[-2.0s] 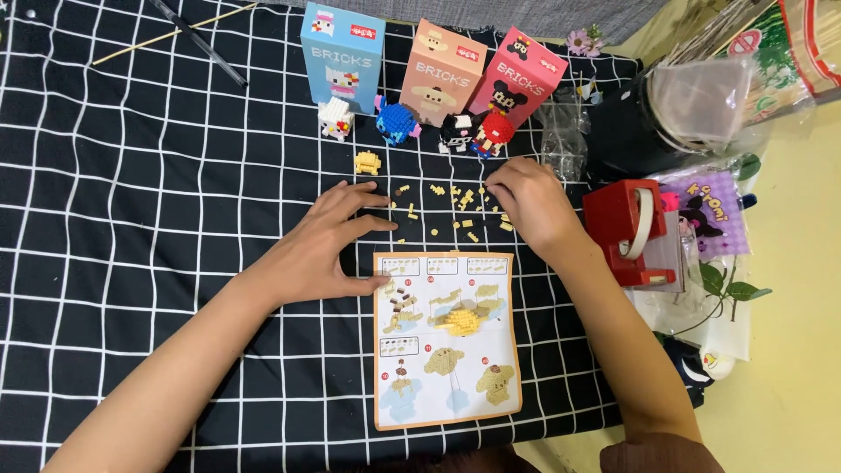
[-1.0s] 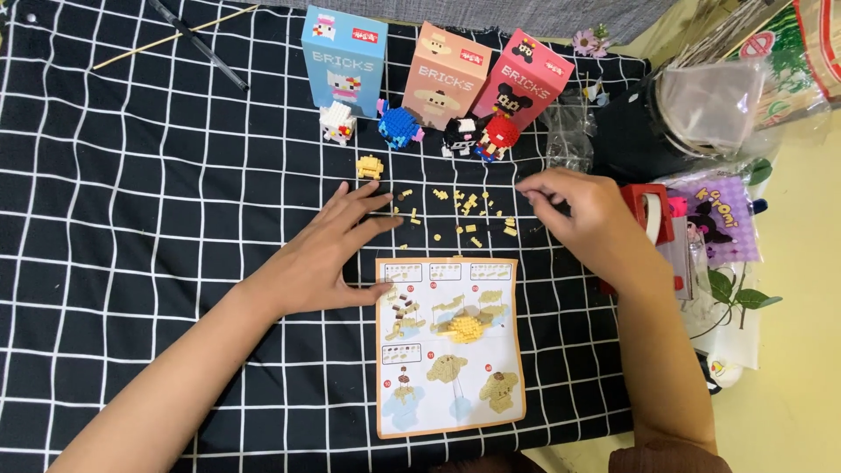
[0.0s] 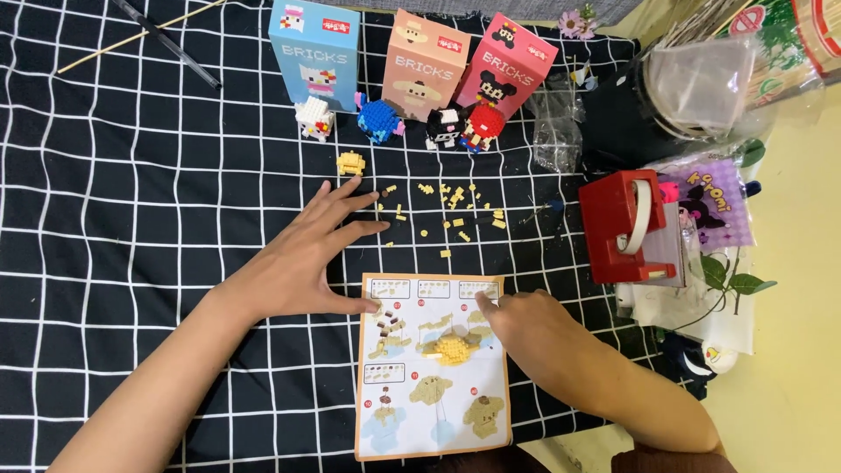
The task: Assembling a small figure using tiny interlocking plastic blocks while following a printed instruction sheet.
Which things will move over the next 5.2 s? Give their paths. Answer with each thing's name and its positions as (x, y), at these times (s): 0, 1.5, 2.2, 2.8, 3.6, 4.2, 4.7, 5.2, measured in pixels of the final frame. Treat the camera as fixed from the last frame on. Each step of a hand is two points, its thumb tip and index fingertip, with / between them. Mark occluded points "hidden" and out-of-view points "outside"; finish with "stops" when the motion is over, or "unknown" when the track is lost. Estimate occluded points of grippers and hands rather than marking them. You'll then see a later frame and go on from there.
right hand: (530, 336)/(479, 293) (475, 289)/(456, 275) (462, 287)/(436, 277) (442, 313)/(431, 301) (414, 331)/(406, 327) (473, 226)/(465, 224) (479, 207)/(471, 208) (488, 209)/(486, 210)

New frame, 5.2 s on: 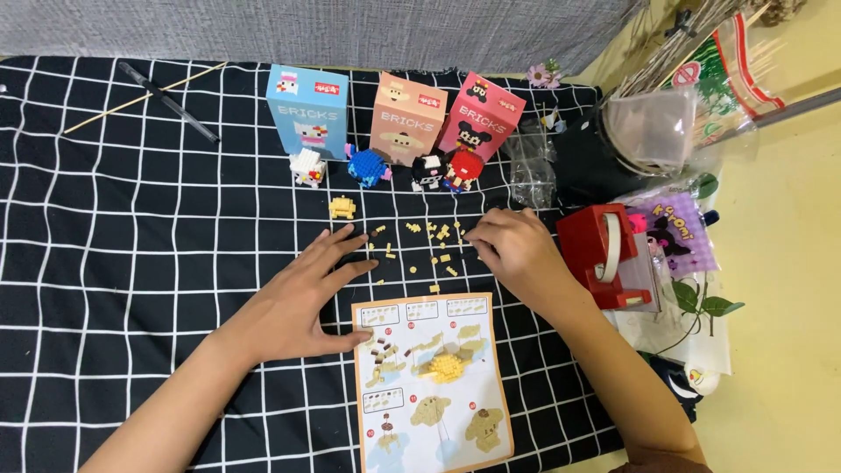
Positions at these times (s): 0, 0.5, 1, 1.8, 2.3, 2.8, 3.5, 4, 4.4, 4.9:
right hand: (473, 243)/(470, 244) (466, 245)/(467, 248) (475, 222)/(466, 221) (459, 244)/(436, 237) (475, 231)/(455, 232) (475, 236)/(450, 238) (511, 288)/(478, 285) (531, 274)/(520, 266) (515, 266)/(497, 261) (518, 270)/(494, 265)

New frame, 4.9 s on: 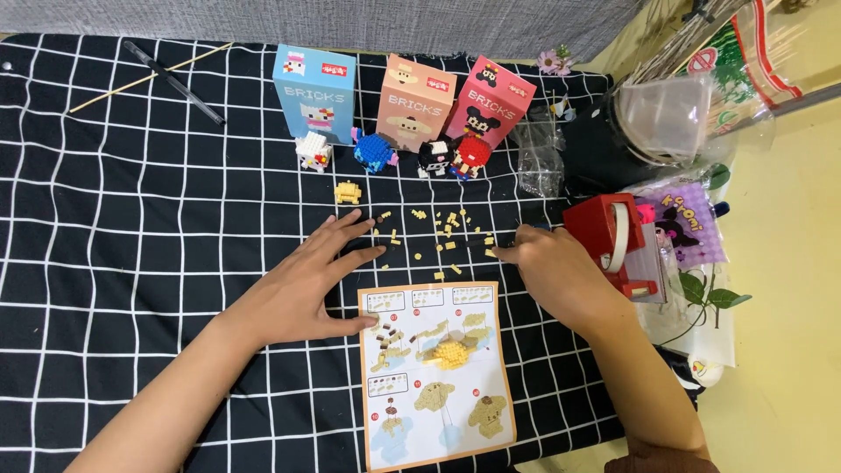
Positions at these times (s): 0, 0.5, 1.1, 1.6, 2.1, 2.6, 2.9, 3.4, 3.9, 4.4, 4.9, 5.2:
long tiny yellow brick: (490, 252) (492, 254) (479, 241) (469, 240) stops
short tiny yellow brick: (489, 240) (488, 241) (477, 225) stops
left hand: (380, 330)/(382, 255) (381, 331)/(382, 256) (381, 329)/(382, 256) (381, 331)/(382, 252) (382, 342)/(382, 255) (385, 335)/(395, 283) (391, 346)/(399, 309) (391, 339)/(401, 311) (386, 325)/(396, 309) (366, 325)/(394, 304) (371, 337)/(393, 305) (369, 336)/(395, 304)
right hand: (523, 259)/(499, 254) (516, 250)/(493, 244) (512, 258)/(490, 247) (526, 232)/(503, 200) (527, 228)/(505, 194) (514, 254)/(479, 235) (502, 288)/(461, 280) (506, 300)/(465, 291) (441, 235)/(431, 228) (430, 245)/(422, 246) (401, 364)/(398, 367) (401, 368)/(401, 370)

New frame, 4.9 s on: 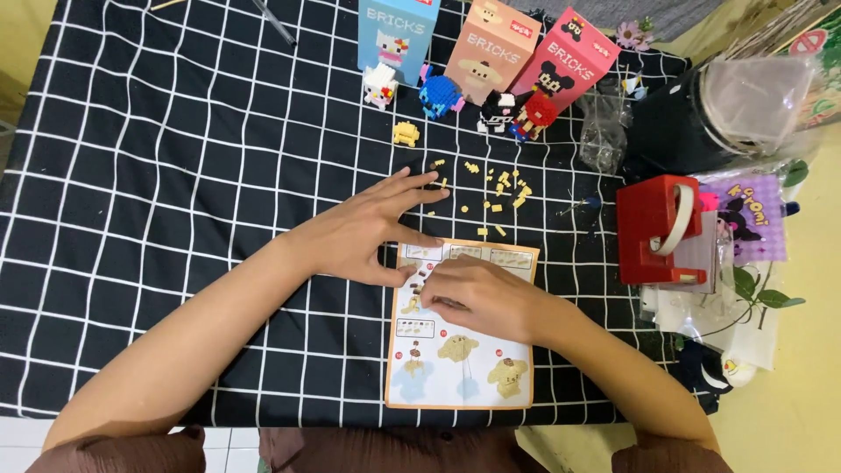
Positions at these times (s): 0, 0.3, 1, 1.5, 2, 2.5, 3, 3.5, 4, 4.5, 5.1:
tiny yellow plate brick: hidden hidden (440, 163) (430, 159) (410, 268) stops
left hand: (411, 275)/(437, 249) (410, 274)/(439, 248) (400, 189)/(414, 174) (400, 185)/(417, 158) (406, 190)/(420, 163) (409, 194)/(421, 166) (409, 195)/(421, 170) (406, 210)/(418, 206) (402, 210)/(428, 203) (403, 210)/(428, 204) (409, 209)/(430, 222)
right hand: (436, 305)/(433, 307) (436, 309)/(436, 311) (512, 179)/(505, 172) (441, 165)/(436, 164) (453, 259)/(450, 260) (451, 316)/(465, 320) (601, 399)/(635, 435) (587, 208)/(633, 252) (495, 180)/(497, 182) (535, 166)/(534, 158) (540, 198)/(531, 200)

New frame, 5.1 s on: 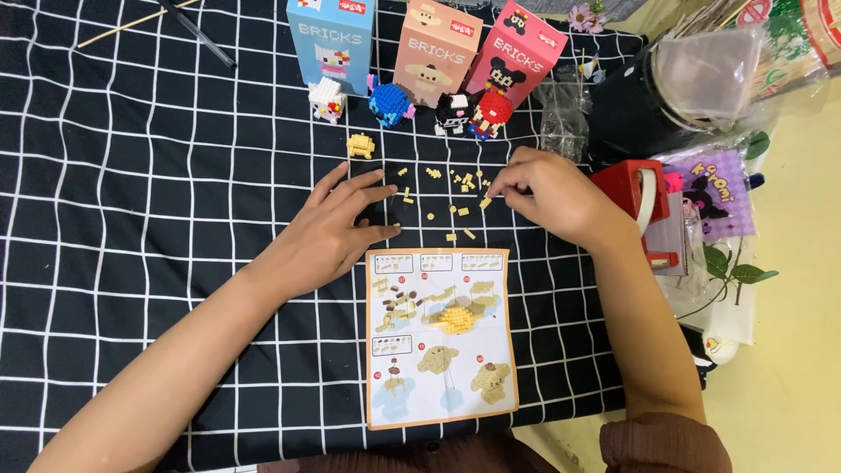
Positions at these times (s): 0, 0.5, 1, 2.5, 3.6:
left hand: (371, 226)/(394, 236) (367, 225)/(393, 224) (353, 213)/(382, 196) (351, 217)/(387, 199) (363, 224)/(398, 212)
right hand: (506, 197)/(497, 200) (490, 215)/(472, 216) (479, 224)/(454, 219) (518, 195)/(491, 187) (530, 195)/(491, 189)

